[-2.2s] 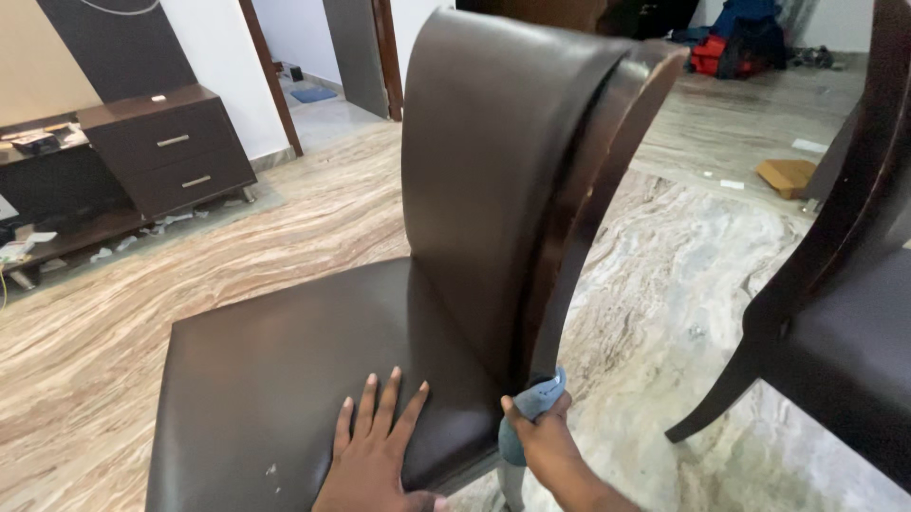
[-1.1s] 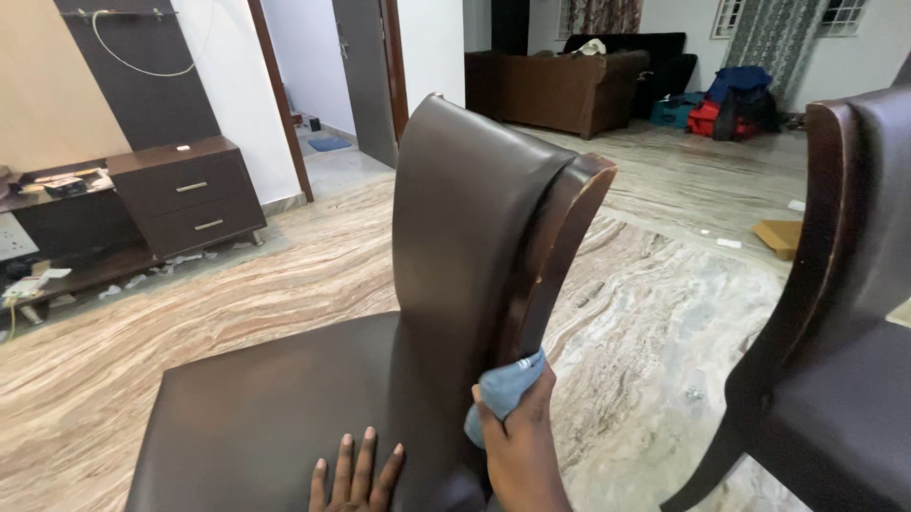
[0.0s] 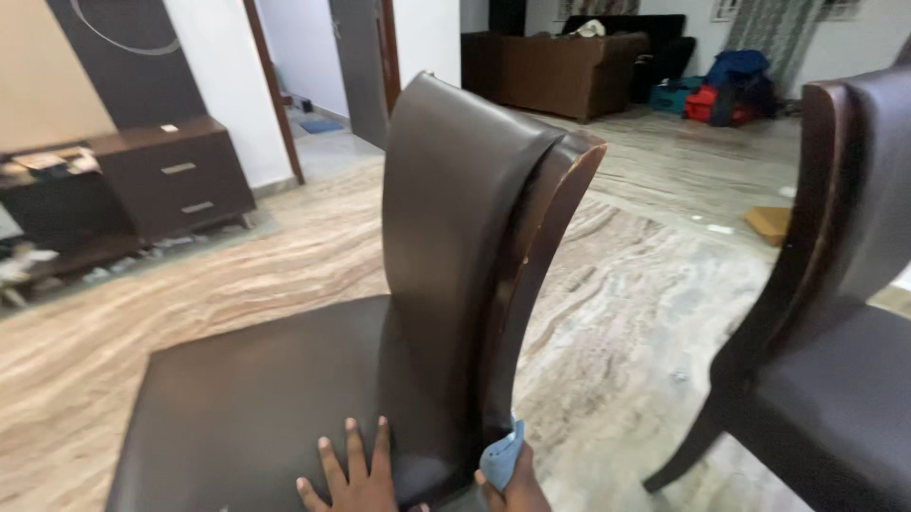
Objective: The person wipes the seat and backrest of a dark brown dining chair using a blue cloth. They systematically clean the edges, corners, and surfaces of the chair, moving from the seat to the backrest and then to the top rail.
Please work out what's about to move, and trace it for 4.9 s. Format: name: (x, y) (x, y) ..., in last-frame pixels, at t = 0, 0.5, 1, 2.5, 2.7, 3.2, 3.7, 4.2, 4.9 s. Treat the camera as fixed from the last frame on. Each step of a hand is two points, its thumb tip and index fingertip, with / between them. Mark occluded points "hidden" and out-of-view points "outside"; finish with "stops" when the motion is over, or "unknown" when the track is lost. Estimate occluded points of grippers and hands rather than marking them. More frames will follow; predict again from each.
blue fringed cloth: (501, 458) (492, 444) (584, 166) (491, 337) (471, 375) (521, 193) (473, 404) (517, 228) (475, 395)
left hand: (426, 500)/(386, 423) (445, 486)/(414, 413) (445, 491)/(421, 428) (426, 487)/(407, 436) (423, 484)/(402, 437) (430, 474)/(416, 442) (447, 465)/(462, 446) (462, 477)/(460, 435) (465, 487)/(463, 439)
right hand: (485, 475)/(517, 431) (477, 439)/(518, 406) (594, 123)/(596, 122) (501, 388)/(451, 358) (493, 422)/(439, 395) (495, 231)/(503, 212) (480, 462)/(442, 438) (513, 277)/(496, 237) (483, 447)/(441, 420)

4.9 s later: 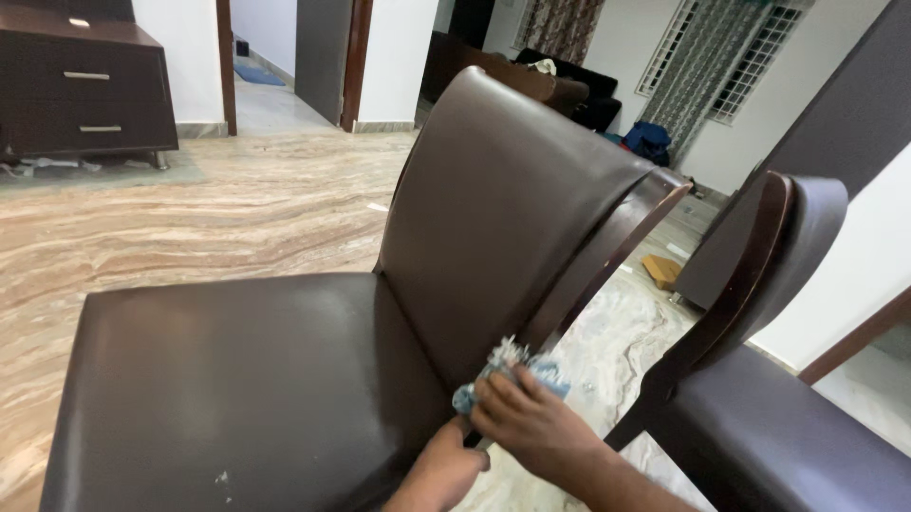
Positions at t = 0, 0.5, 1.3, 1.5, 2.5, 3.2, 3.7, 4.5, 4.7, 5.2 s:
blue fringed cloth: (508, 381) (604, 247) (490, 393) (502, 368) (512, 360) (526, 333) (492, 408) (518, 361) (495, 396) (498, 392)
left hand: (484, 462)/(470, 420) (484, 465)/(468, 413) (475, 430)/(467, 428) (488, 405)/(480, 402) (491, 414)/(479, 401) (498, 412)/(489, 396) (477, 413)/(455, 397) (497, 419)/(476, 347) (472, 415)/(459, 373) (477, 414)/(458, 381)
right hand: (508, 427)/(476, 399) (594, 274)/(583, 246) (506, 441)/(479, 416) (536, 387)/(495, 375) (516, 366)/(529, 367) (544, 321)/(566, 307) (487, 415)/(509, 400) (521, 364)/(538, 349) (487, 413)/(503, 399) (495, 391)/(517, 382)

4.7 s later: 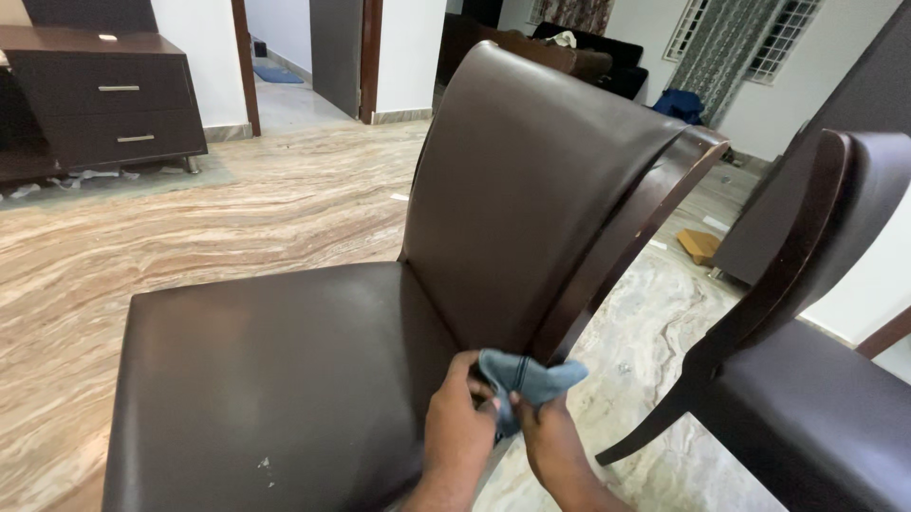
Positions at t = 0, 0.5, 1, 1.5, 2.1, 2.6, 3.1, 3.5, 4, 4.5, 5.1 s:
blue fringed cloth: (524, 381) (527, 377) (563, 300) (531, 427) (473, 409) (640, 177) (734, 198) (622, 341) (723, 250) (771, 165) (737, 145)
left hand: (500, 402)/(484, 359) (505, 401)/(483, 368) (496, 385)/(488, 353) (505, 443)/(506, 395) (474, 398)/(481, 398) (663, 168)/(641, 174) (700, 249)/(802, 175) (613, 381)/(649, 316) (745, 216)/(697, 196) (783, 154)/(774, 151) (728, 198)/(761, 77)
right hand: (516, 399)/(532, 384) (523, 377)/(547, 366) (564, 278)/(634, 264) (530, 411)/(550, 394) (544, 428)/(517, 418) (543, 471)/(535, 465) (562, 478)/(552, 464) (550, 472)/(544, 451) (542, 489)/(534, 469) (545, 497)/(537, 475) (712, 195)/(767, 114)

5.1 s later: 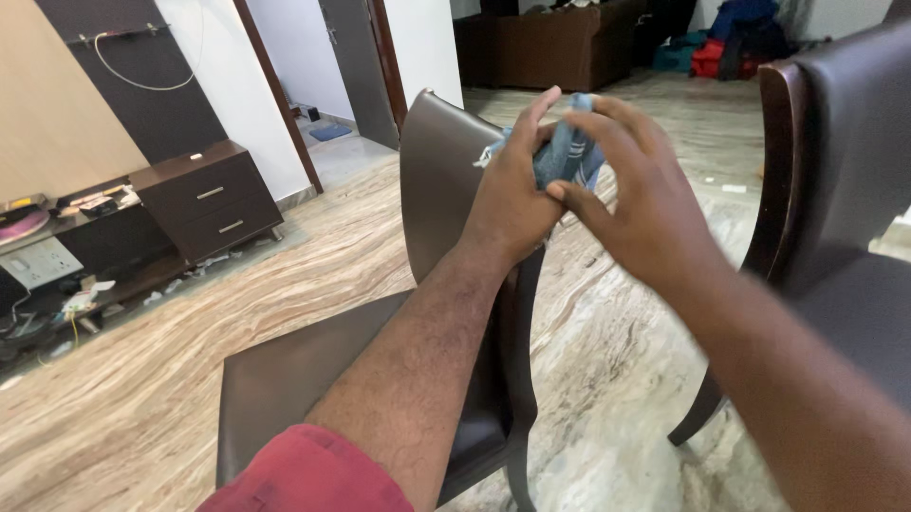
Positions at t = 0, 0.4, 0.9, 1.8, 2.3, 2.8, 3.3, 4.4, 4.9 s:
blue fringed cloth: (565, 154) (542, 168) (511, 135) (572, 171) (565, 284) (545, 330) (588, 246) (542, 337) (559, 334)
left hand: (580, 194)/(563, 95) (549, 222)/(521, 94) (526, 262)/(465, 160) (579, 146)/(572, 117) (596, 157)/(584, 152) (605, 191)/(589, 142) (600, 222)/(585, 166) (583, 230)/(572, 156) (557, 292)/(591, 257)
right hand: (557, 199)/(576, 124) (550, 201)/(562, 145) (502, 139)/(529, 107) (592, 247)/(568, 174) (530, 310)/(550, 279) (509, 356)/(522, 330) (527, 264)/(539, 237) (514, 362)/(521, 342) (518, 363)/(529, 330)

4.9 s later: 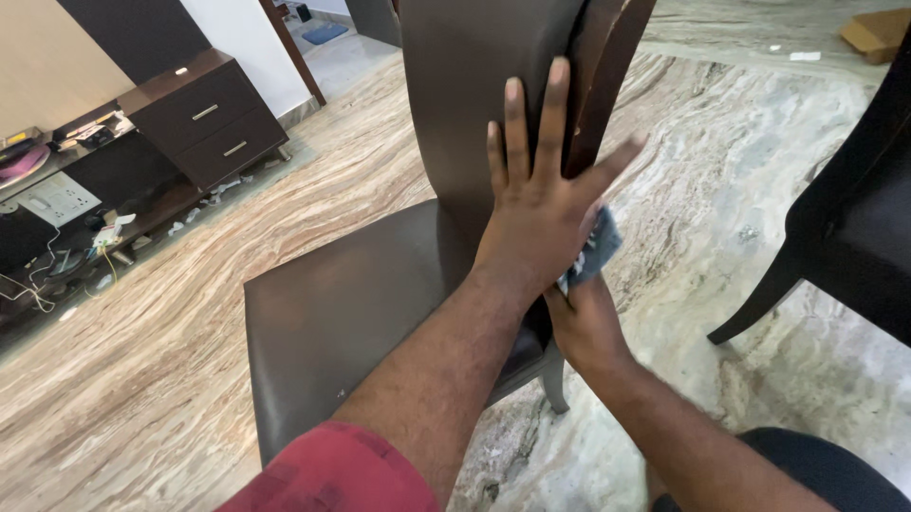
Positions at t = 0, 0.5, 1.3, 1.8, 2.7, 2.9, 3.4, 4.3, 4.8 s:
blue fringed cloth: (594, 247) (573, 306) (582, 312) (568, 322) (578, 313) (584, 290) outside (526, 124) outside
left hand: (593, 194)/(646, 139) (562, 270)/(595, 229) (590, 293)/(598, 225) (575, 285)/(577, 214) (641, 87)/outside (656, 48)/outside outside (466, 184)/(435, 133) (486, 258)/(475, 238)
right hand: (544, 284)/(557, 245) (531, 327)/(545, 282) (535, 329)/(546, 293) (532, 342)/(535, 327) (558, 343)/(571, 322) (563, 322)/(566, 298) (603, 18)/outside (580, 192)/(511, 150) outside

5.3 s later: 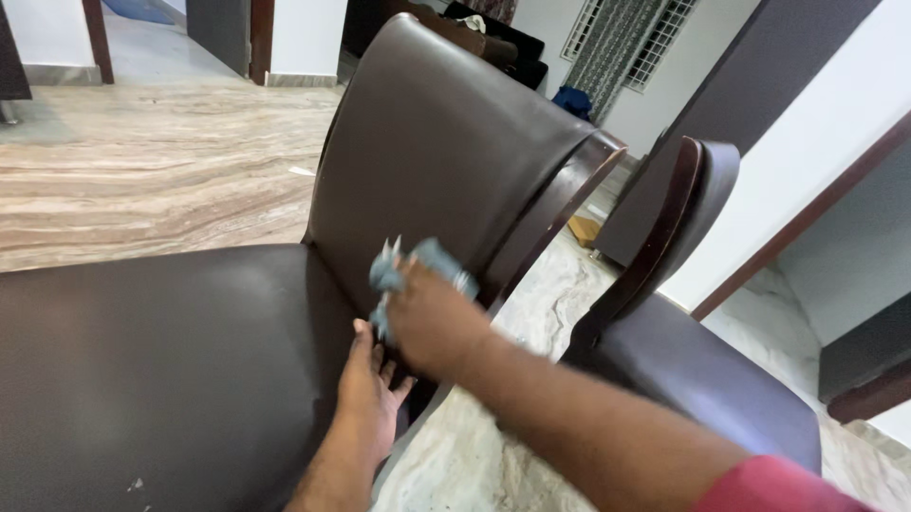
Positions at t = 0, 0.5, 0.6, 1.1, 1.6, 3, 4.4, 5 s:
blue fringed cloth: (416, 279) (483, 144) (505, 125) (416, 294) (489, 178) (407, 283) (370, 317) (449, 101)
left hand: (358, 322)/(369, 331) (349, 320)/(369, 328) (348, 321)/(370, 328) (387, 317)/(381, 303) (426, 322)/(407, 297) (365, 323)/(373, 309) (341, 325)/(359, 314) (369, 320)/(334, 307)
right hand: (401, 328)/(401, 295) (481, 203)/(467, 144) (495, 179)/(488, 118) (405, 351)/(401, 311) (490, 211)/(476, 153) (396, 327)/(387, 283) (381, 381)/(365, 333) (425, 155)/(435, 92)

